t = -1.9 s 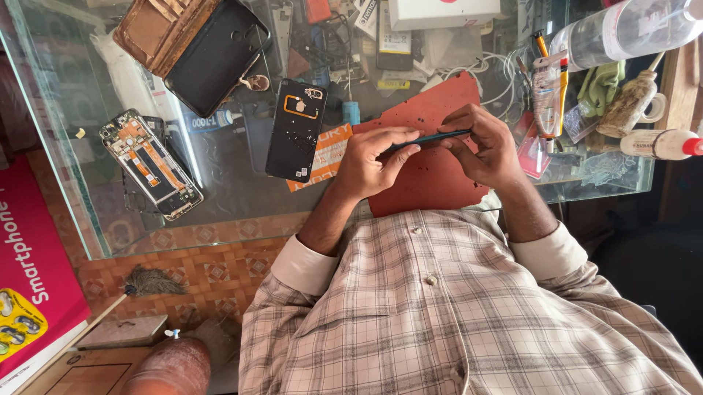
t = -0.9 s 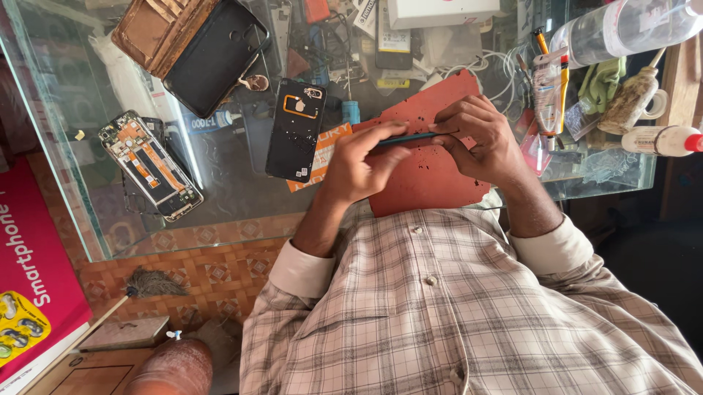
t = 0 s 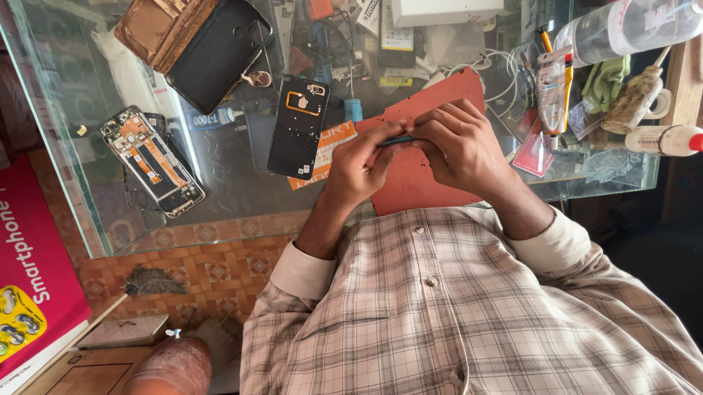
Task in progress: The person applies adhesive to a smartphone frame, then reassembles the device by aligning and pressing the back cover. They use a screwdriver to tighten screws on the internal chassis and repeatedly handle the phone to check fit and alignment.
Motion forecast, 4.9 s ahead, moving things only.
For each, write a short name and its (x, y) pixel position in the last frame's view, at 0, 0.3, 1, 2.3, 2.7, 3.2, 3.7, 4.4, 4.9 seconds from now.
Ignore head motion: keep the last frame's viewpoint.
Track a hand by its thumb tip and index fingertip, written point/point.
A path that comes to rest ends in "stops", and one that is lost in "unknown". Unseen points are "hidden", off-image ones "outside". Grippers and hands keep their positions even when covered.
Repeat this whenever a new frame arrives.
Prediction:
blue-edged smartphone without back cover: (409, 139) (413, 161) (419, 169) (431, 166) (429, 153) (412, 146) (404, 150) (412, 139) (411, 134)
left hand: (396, 146)/(397, 126) (398, 168)/(404, 148) (417, 177)/(414, 155) (426, 183)/(425, 148) (409, 163)/(420, 142) (382, 158)/(385, 139) (384, 160)/(389, 138) (385, 154)/(387, 135) (381, 141)/(383, 120)
right hand: (424, 143)/(418, 135) (432, 160)/(433, 151) (430, 170)/(437, 157) (447, 167)/(461, 158) (445, 149)/(450, 147) (449, 143)/(449, 133) (434, 147)/(434, 139) (432, 143)/(450, 123) (425, 149)/(432, 129)

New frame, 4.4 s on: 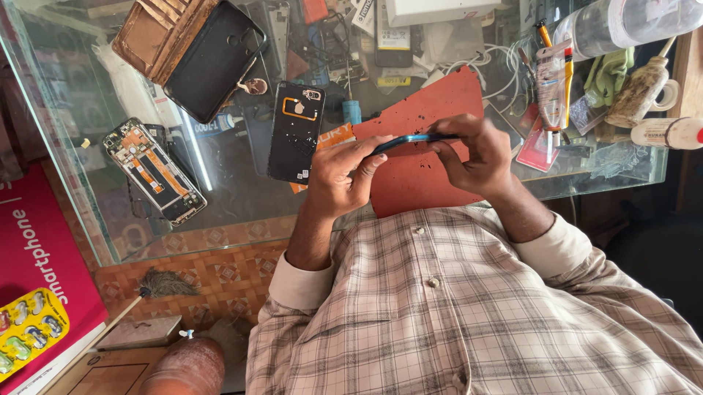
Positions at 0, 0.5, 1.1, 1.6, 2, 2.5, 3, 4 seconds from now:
blue-edged smartphone without back cover: (411, 140) (410, 134) (414, 145) (421, 150) (421, 151) (423, 152) (424, 152) (436, 150)
left hand: (384, 156)/(385, 137) (380, 143)/(381, 122) (373, 116)/(377, 98) (379, 118)/(384, 96) (378, 122)/(385, 100) (380, 120)/(386, 101) (381, 124)/(386, 103) (315, 156)/(296, 136)
right hand: (432, 144)/(449, 124) (426, 149)/(432, 128) (461, 120)/(393, 144) (463, 124)/(392, 144) (461, 127)/(393, 145) (468, 119)/(392, 144) (477, 119)/(396, 142) (432, 184)/(430, 144)

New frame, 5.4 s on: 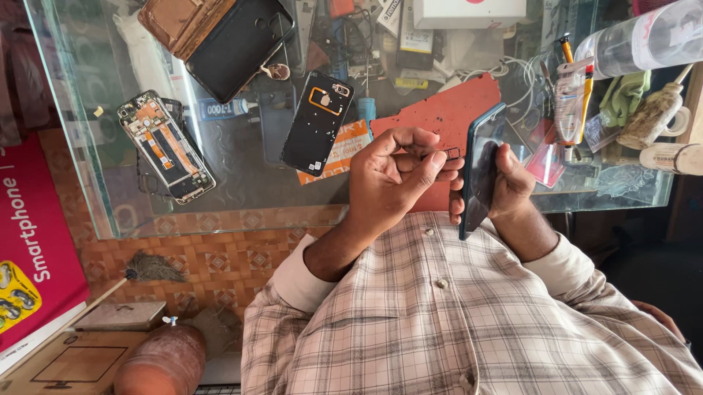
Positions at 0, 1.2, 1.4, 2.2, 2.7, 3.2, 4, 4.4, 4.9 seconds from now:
blue-edged smartphone without back cover: (480, 170) (469, 182) (464, 161) (451, 147) (452, 149) (449, 146) (448, 148) (450, 144) (448, 142)
left hand: (437, 160)/(433, 143) (442, 167)/(452, 130) (414, 143)/(412, 115) (317, 132)/(312, 127) (321, 116)/(318, 106) (312, 130)/(308, 128) (299, 135)/(290, 128) (284, 138)/(273, 132) (300, 146)/(293, 139)
right hand: (513, 149)/(460, 159) (492, 163)/(452, 156) (473, 172)/(465, 138) (440, 172)/(429, 143) (465, 175)/(480, 110) (458, 174)/(474, 114) (458, 175)/(469, 124) (462, 166)/(468, 128) (465, 160)/(463, 131)

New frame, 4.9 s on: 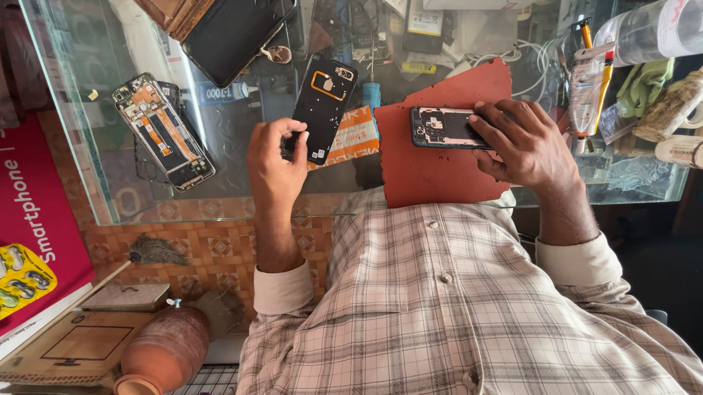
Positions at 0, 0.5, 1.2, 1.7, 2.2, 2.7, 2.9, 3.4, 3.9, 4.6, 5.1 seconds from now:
blue-edged smartphone without back cover: (459, 128) (464, 115) (470, 141) (460, 135) (461, 133) (476, 125) (498, 134) (430, 126) (420, 119) stops
left hand: (305, 132)/(297, 124) (336, 133)/(329, 118) (469, 165)/(466, 111) (442, 140)/(442, 116) (423, 131)/(432, 119) (432, 120)/(439, 114) (459, 153)/(437, 108) (451, 107)/(437, 100) (463, 99)/(420, 73) stops
right hand: (476, 148)/(476, 117) (481, 134)/(481, 118) (487, 153)/(459, 149) (477, 150)/(456, 139) (475, 150)/(466, 131) (480, 148)/(482, 125) (483, 146)/(509, 122) (442, 167)/(458, 141) (465, 159)/(460, 158) (460, 163)/(462, 157) (461, 161)/(459, 165)

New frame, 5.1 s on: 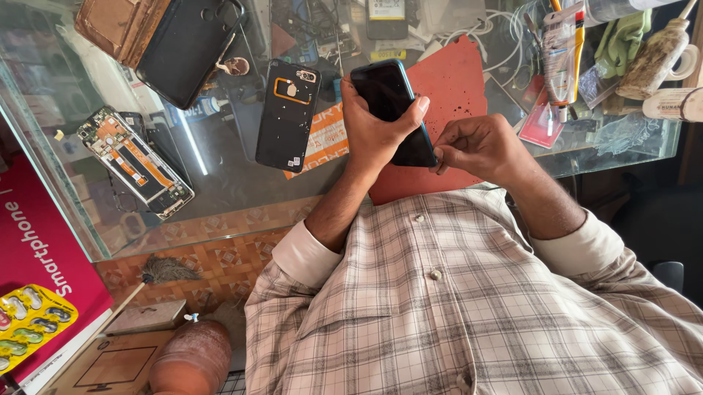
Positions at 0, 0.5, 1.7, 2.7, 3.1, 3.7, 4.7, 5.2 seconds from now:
small SIM card tray: hidden hidden hidden hidden (238, 184) (276, 196) (402, 200) (409, 196)
left hand: (427, 95)/(383, 66) (431, 93)/(383, 66) (438, 99)/(368, 72) (326, 149)/(319, 126) (236, 177)/(228, 166) (265, 202)/(254, 194) (388, 213)/(374, 204) (397, 203)/(383, 195)
right hand: (439, 151)/(438, 154) (441, 152)/(436, 149) (446, 143)/(455, 139) (365, 140)/(364, 134) (297, 169)/(301, 163) (299, 165)/(303, 158) (431, 206)/(431, 182) (438, 206)/(433, 184)

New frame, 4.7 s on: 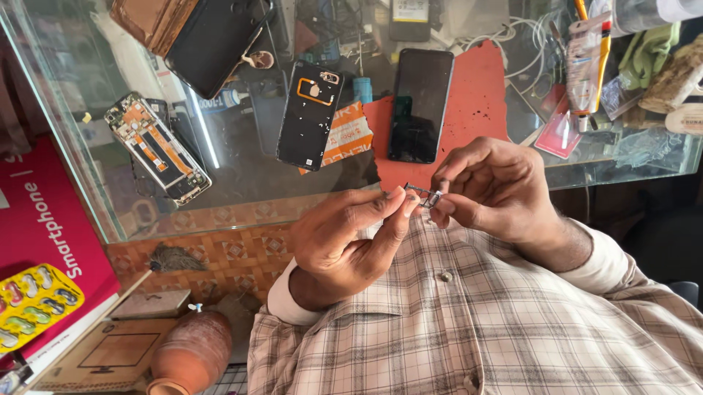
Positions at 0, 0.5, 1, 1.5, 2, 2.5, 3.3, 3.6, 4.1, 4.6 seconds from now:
blue-edged smartphone without back cover: (420, 106) (420, 106) (420, 106) (420, 106) (423, 106) (389, 117) (384, 120) (384, 120) (385, 120) (423, 146)
small SIM card tray: (422, 194) (429, 191) (433, 190) (436, 148) (500, 124) (467, 149) (465, 144) (461, 146) hidden hidden
left hand: (409, 205)/(396, 195) (417, 197)/(405, 187) (424, 200)/(414, 187) (418, 155)/(407, 134) (448, 101)/(397, 56) (402, 111)/(358, 74) (404, 118)/(346, 88) (399, 115)/(347, 86) (404, 112)/(350, 79) (455, 158)/(457, 150)
right hand: (450, 203)/(451, 179) (456, 203)/(453, 181) (453, 202)/(449, 187) (468, 168)/(457, 148) (497, 135)/(525, 115) (458, 163)/(493, 137) (457, 158)/(490, 139) (457, 152)/(483, 148) (448, 163)/(455, 155) (474, 148)/(456, 130)

